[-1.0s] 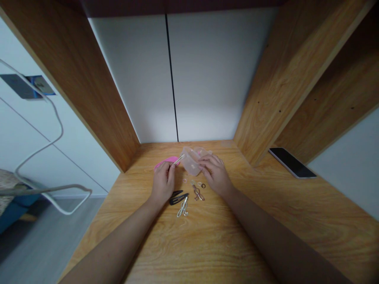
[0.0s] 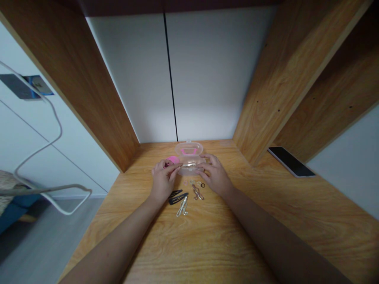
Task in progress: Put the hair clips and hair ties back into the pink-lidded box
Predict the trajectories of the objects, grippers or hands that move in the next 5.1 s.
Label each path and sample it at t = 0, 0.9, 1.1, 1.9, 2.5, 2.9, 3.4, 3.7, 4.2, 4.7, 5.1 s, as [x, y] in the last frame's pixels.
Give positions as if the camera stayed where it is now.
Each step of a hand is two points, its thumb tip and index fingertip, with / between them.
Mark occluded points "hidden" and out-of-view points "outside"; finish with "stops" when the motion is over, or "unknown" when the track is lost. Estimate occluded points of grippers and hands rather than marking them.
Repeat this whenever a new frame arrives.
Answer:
gold bow hair clip: [183, 207] [183, 207] [183, 207] [187, 201] [189, 195] [189, 190] [190, 188] [187, 178] [189, 178] [188, 175] [181, 168]
left hand: [178, 168]/[181, 164] [177, 168]/[180, 161] [178, 170]/[178, 164] [192, 201]/[190, 195] [194, 193]/[192, 191] [190, 187]/[189, 189] [189, 184]/[188, 186] [186, 179]/[185, 180] [189, 181]/[187, 186] [189, 181]/[189, 182] [183, 175]/[182, 178]
right hand: [198, 171]/[196, 168] [203, 169]/[200, 160] [206, 169]/[202, 165] [194, 189]/[195, 190] [197, 184]/[197, 186] [193, 194]/[195, 191] [193, 196]/[197, 198] [194, 183]/[193, 184] [197, 178]/[191, 174] [197, 177]/[194, 173] [191, 195]/[197, 188]

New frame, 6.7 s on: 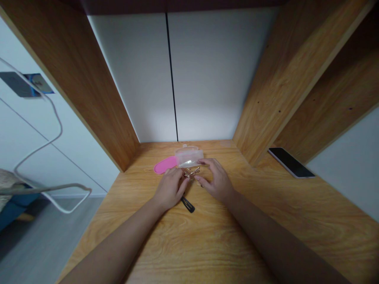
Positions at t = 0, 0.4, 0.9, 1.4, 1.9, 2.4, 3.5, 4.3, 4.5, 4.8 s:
gold bow hair clip: [186, 173] [178, 166] [176, 164] [172, 163] [177, 167] [184, 175] [178, 167] [180, 166] [182, 167] [184, 167]
gold bow hair clip: [194, 171] [186, 163] [185, 162] [180, 160] [187, 165] [195, 178] [201, 160] [198, 164] [198, 166] [198, 167]
left hand: [189, 178]/[187, 178] [180, 172]/[182, 166] [181, 172]/[182, 161] [177, 169]/[180, 164] [182, 174]/[184, 171] [188, 182]/[191, 181] [182, 175]/[184, 177] [182, 175]/[185, 178] [183, 176]/[185, 178] [185, 176]/[186, 179]
right hand: [197, 176]/[198, 161] [200, 171]/[201, 150] [201, 168]/[200, 157] [203, 171]/[200, 165] [201, 172]/[199, 165] [195, 181]/[193, 178] [208, 168]/[200, 158] [203, 168]/[200, 165] stops

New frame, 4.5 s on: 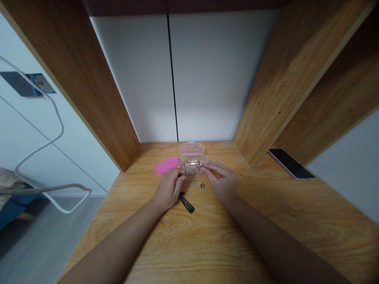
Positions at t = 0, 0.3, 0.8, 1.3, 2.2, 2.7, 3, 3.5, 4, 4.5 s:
gold bow hair clip: [182, 167] [184, 167] [185, 168] [185, 168] [186, 168] [186, 167] [189, 170] [191, 175] [192, 177] [191, 179]
gold bow hair clip: [198, 166] [198, 167] [200, 168] [200, 168] [199, 168] [197, 168] [196, 169] [194, 174] [195, 177] [193, 179]
left hand: [183, 176]/[185, 179] [185, 177]/[186, 180] [186, 178]/[187, 181] [187, 178]/[187, 181] [186, 178]/[188, 180] [187, 177]/[188, 180] [190, 180]/[190, 183] [194, 186]/[193, 186] [195, 187]/[195, 187] [193, 186]/[190, 186]
right hand: [203, 168]/[201, 165] [204, 167]/[201, 164] [205, 166]/[200, 162] [204, 166]/[200, 163] [204, 167]/[201, 164] [203, 168]/[200, 165] [202, 168]/[199, 167] [198, 172]/[195, 170] [198, 173]/[195, 171] [197, 176]/[196, 174]

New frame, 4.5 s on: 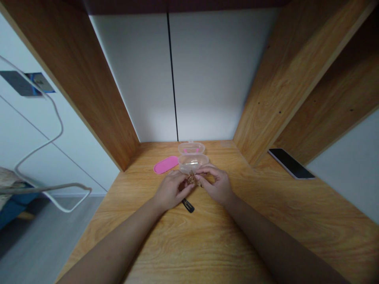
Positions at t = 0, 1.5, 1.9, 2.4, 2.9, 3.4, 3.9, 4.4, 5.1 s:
gold bow hair clip: [191, 178] [200, 159] [200, 160] [195, 163] stops
gold bow hair clip: [193, 178] [202, 159] [201, 160] [197, 163] stops
black snap hair clip: [188, 205] [188, 205] [188, 205] [188, 205] [188, 206] [187, 197] [190, 198] [199, 199] [198, 188]
black snap hair clip: hidden hidden hidden hidden [180, 195] [184, 198] [186, 198] [197, 199] [196, 187]
left hand: [193, 185]/[190, 186] [184, 177]/[188, 170] [184, 178]/[188, 170] [184, 177]/[188, 170] [184, 197]/[193, 194] [188, 203]/[189, 195] [187, 202]/[187, 198] [198, 201]/[198, 199] [190, 191]/[195, 189]
right hand: [197, 175]/[196, 173] [208, 162]/[206, 161] [207, 162]/[205, 161] [209, 162]/[205, 158] [209, 166]/[202, 163] [208, 167]/[202, 165] [208, 168]/[202, 165] [209, 168]/[202, 166] [198, 188]/[190, 184]

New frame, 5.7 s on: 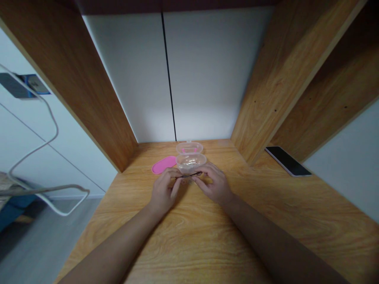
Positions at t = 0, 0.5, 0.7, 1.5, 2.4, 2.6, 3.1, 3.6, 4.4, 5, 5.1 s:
black snap hair clip: [193, 174] [191, 174] [192, 175] [193, 170] [193, 168] [194, 170] [190, 174] [195, 165] stops
black snap hair clip: [185, 176] [187, 175] [183, 172] [185, 169] [189, 172] [190, 173] [187, 174] [181, 165] stops
left hand: [180, 178]/[182, 178] [185, 177]/[183, 178] [184, 175]/[182, 177] [182, 173]/[185, 170] [188, 179]/[190, 177] [190, 182]/[192, 180] [187, 178]/[188, 181] [184, 172]/[185, 176] [185, 171]/[184, 178] [187, 173]/[187, 177] [187, 173]/[186, 177]
right hand: [194, 178]/[194, 173] [197, 174]/[191, 170] [196, 174]/[193, 173] [200, 171]/[197, 169] [195, 176]/[192, 172] [195, 177]/[193, 173] [192, 179]/[190, 178] [195, 171]/[195, 170] [195, 170]/[198, 167] stops

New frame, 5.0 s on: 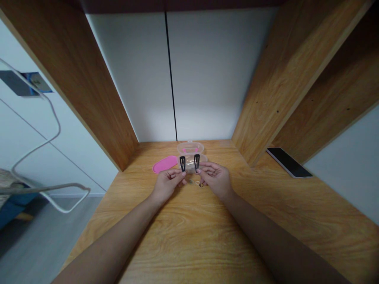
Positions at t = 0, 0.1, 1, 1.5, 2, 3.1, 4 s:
black snap hair clip: [197, 162] [196, 162] [192, 169] [193, 170] [192, 171] [193, 176] [190, 168]
black snap hair clip: [182, 163] [182, 163] [185, 168] [189, 171] [191, 173] [192, 179] [188, 169]
left hand: [188, 173]/[187, 177] [188, 173]/[187, 177] [191, 179]/[191, 183] [192, 181]/[192, 187] [193, 183]/[193, 188] [192, 184]/[192, 187] [182, 172]/[183, 176]
right hand: [196, 170]/[198, 166] [196, 170]/[198, 165] [193, 175]/[194, 171] [193, 175]/[195, 175] [191, 178]/[192, 170] [194, 174]/[194, 175] [198, 169]/[197, 169]

